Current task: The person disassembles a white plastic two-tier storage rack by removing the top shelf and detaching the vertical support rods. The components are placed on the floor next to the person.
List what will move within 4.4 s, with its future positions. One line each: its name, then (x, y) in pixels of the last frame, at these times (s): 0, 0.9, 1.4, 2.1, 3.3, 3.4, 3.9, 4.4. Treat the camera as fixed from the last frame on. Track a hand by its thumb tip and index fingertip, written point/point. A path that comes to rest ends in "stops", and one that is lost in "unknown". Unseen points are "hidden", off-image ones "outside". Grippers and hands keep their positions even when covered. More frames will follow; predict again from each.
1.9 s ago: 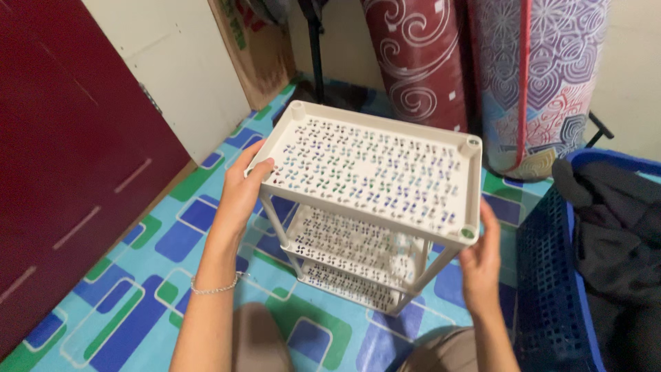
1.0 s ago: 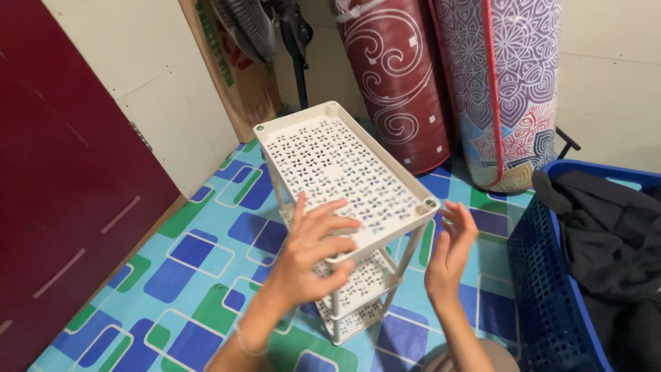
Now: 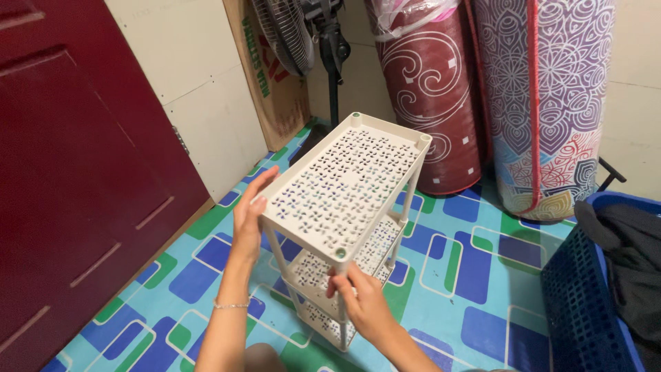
white plastic storage rack: (341, 243) (334, 233) (345, 240) (350, 252) (348, 260) (357, 261) (371, 287) (372, 268)
white perforated shelf tray: (333, 310) (337, 290) (338, 293) (351, 319) (426, 292) (444, 286) (473, 274) (468, 263)
left hand: (261, 198)/(274, 172) (227, 145)/(231, 143) (273, 225)/(254, 209) (316, 230)/(283, 204) (219, 295)/(230, 259) (230, 300)/(238, 273) (248, 296)/(258, 299) (253, 268)/(259, 270)
right hand: (338, 277)/(332, 280) (424, 193)/(416, 192) (433, 219)/(422, 224) (350, 324)/(345, 302) (447, 287)/(452, 283) (465, 277)/(470, 271) (486, 283)/(497, 277) (480, 281)/(492, 281)

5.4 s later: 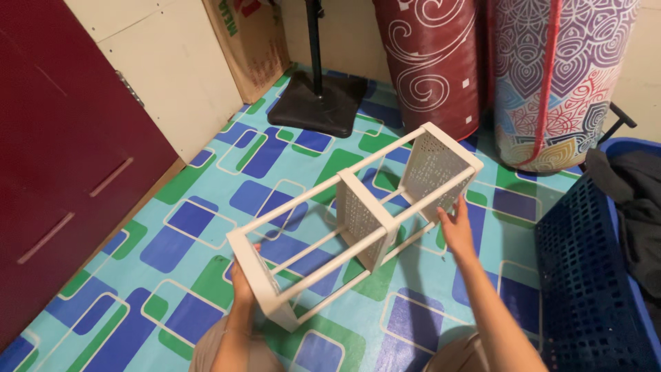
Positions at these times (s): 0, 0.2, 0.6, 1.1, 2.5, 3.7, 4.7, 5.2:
white plastic storage rack: (362, 222) (368, 219) (368, 216) (385, 216) (313, 227) (299, 248) (290, 251) (286, 244)
white perforated shelf tray: (439, 170) (441, 169) (431, 162) (434, 153) (426, 260) (425, 249) (407, 228) (404, 223)
white plastic support rod: hidden hidden hidden hidden (351, 233) (336, 243) (347, 244) (342, 240)
left hand: (243, 248)/(254, 242) (235, 239)/(256, 236) (271, 238)/(249, 219) (303, 247)/(303, 249) (429, 212)/(433, 194) (407, 202)/(409, 193) (409, 273)/(401, 265) (398, 255)/(399, 251)
right hand: (439, 208)/(461, 192) (419, 224)/(438, 213) (396, 217)/(429, 198) (423, 204)/(450, 182) (434, 220)/(443, 195) (421, 213)/(427, 189) (421, 232)/(424, 222) (415, 243)/(411, 243)

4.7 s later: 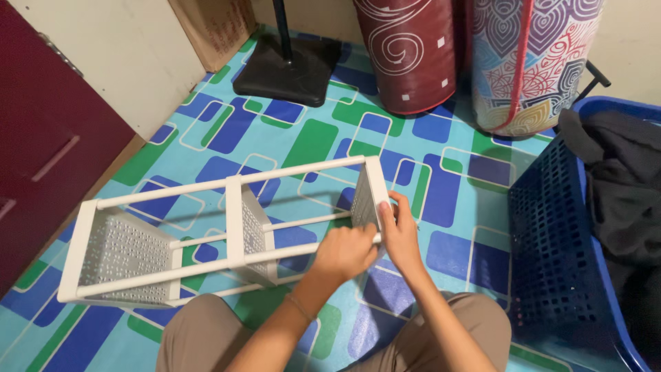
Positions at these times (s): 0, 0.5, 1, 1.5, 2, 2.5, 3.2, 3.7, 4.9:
white plastic storage rack: (246, 232) (241, 226) (239, 229) (232, 223) (236, 227) (235, 223) (279, 214) (280, 235) (272, 212)
white perforated shelf tray: (370, 202) (365, 196) (366, 202) (366, 204) (367, 210) (363, 214) (396, 228) (392, 249) (389, 217)
white plastic support rod: (308, 221) (301, 218) (304, 223) (294, 221) (290, 224) (304, 217) (346, 151) (345, 175) (333, 166)
left hand: (373, 247)/(365, 239) (361, 230)/(361, 225) (358, 232)/(358, 234) (359, 229)/(355, 231) (354, 251)/(349, 220) (276, 253)/(270, 243) (307, 287)/(306, 277) (309, 302)/(311, 299) (273, 218)/(259, 203)
right hand: (384, 204)/(388, 194) (378, 216)/(375, 216) (377, 217)/(376, 222) (381, 216)/(382, 226) (406, 220)/(410, 208) (364, 250)/(356, 264) (390, 215)/(386, 210) (388, 216)/(380, 223) (384, 206)/(395, 189)

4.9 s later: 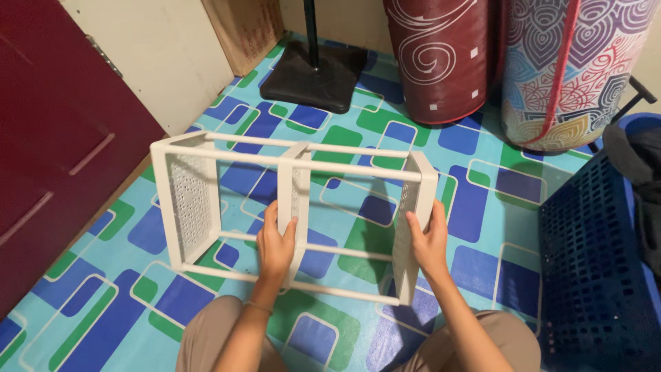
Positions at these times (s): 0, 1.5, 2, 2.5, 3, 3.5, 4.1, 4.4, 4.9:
white plastic storage rack: (293, 212) (264, 228) (258, 223) (255, 220) (254, 219) (249, 222) (226, 224) (227, 221) (216, 233)
white perforated shelf tray: (413, 225) (392, 213) (388, 209) (386, 218) (385, 227) (380, 231) (387, 231) (383, 228) (409, 191)
white plastic support rod: (358, 169) (320, 251) (312, 245) (314, 247) (307, 244) (300, 248) (291, 245) (288, 243) (242, 272)
left hand: (293, 218)/(280, 201) (395, 252)/(392, 245) (380, 247)/(377, 245) (365, 181)/(368, 167) (370, 169)/(371, 165) (367, 172)/(366, 175) (348, 172)/(349, 168) (358, 175)/(363, 149) (364, 165)/(353, 157)
right hand: (408, 214)/(420, 197) (402, 211)/(402, 224) (396, 211)/(397, 223) (401, 169)/(401, 186) (384, 165)/(387, 181) (380, 168)/(383, 184) (388, 170)/(390, 182) (369, 181)/(380, 178) (371, 221)/(389, 216)

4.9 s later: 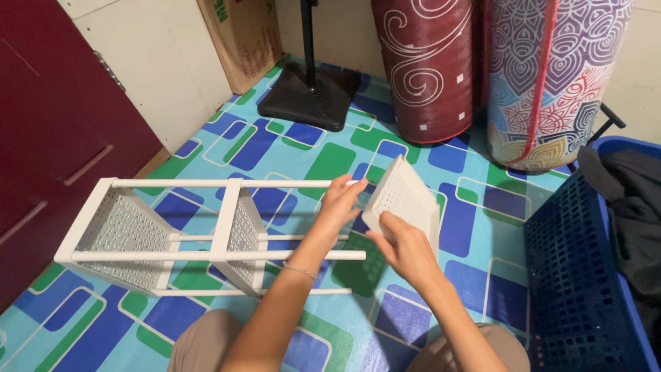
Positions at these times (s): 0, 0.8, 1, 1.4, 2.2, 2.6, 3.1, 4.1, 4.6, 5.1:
white perforated shelf tray: (405, 207) (365, 228) (350, 237) (342, 253) (341, 263) (350, 272) (355, 241) (462, 258) (455, 242) (457, 246)
left hand: (363, 183)/(351, 175) (325, 248)/(330, 233) (309, 260)/(314, 243) (292, 279)/(303, 258) (284, 207)/(267, 179) (312, 189)/(310, 177) (266, 231)/(258, 210) (420, 287)/(414, 263) (419, 265)/(419, 247) (433, 262)/(435, 236)
right hand: (370, 235)/(386, 231) (371, 291)/(383, 266) (397, 255)/(423, 223) (386, 281)/(384, 254) (387, 289)/(385, 262) (416, 260)/(391, 254) (457, 237)/(437, 220) (496, 259)/(499, 247) (487, 266)/(495, 243) (484, 264)/(503, 251)

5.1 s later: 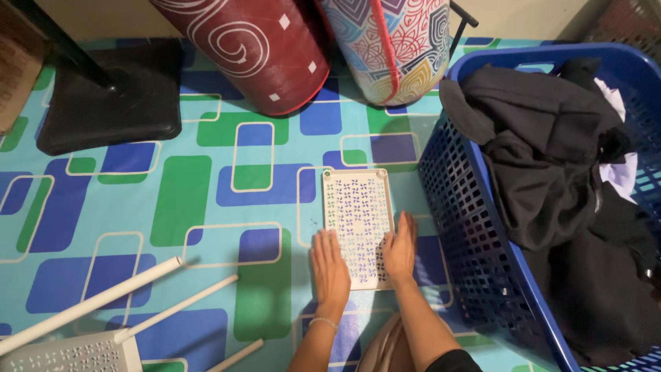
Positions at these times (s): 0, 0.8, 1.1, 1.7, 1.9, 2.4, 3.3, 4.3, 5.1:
white plastic storage rack: (67, 346) (67, 346) (67, 346) (67, 346) (86, 343) (158, 299) (176, 292) (172, 295) (166, 300)
white plastic support rod: outside outside outside outside (165, 363) (235, 300) (263, 295) (267, 288) (275, 290)
left hand: (339, 260)/(330, 231) (347, 258)/(333, 230) (308, 311)/(286, 281) outside outside outside outside outside outside
right hand: (390, 235)/(404, 213) (373, 238)/(385, 210) (333, 256)/(338, 227) outside outside outside outside outside/(181, 367) outside/(198, 356)

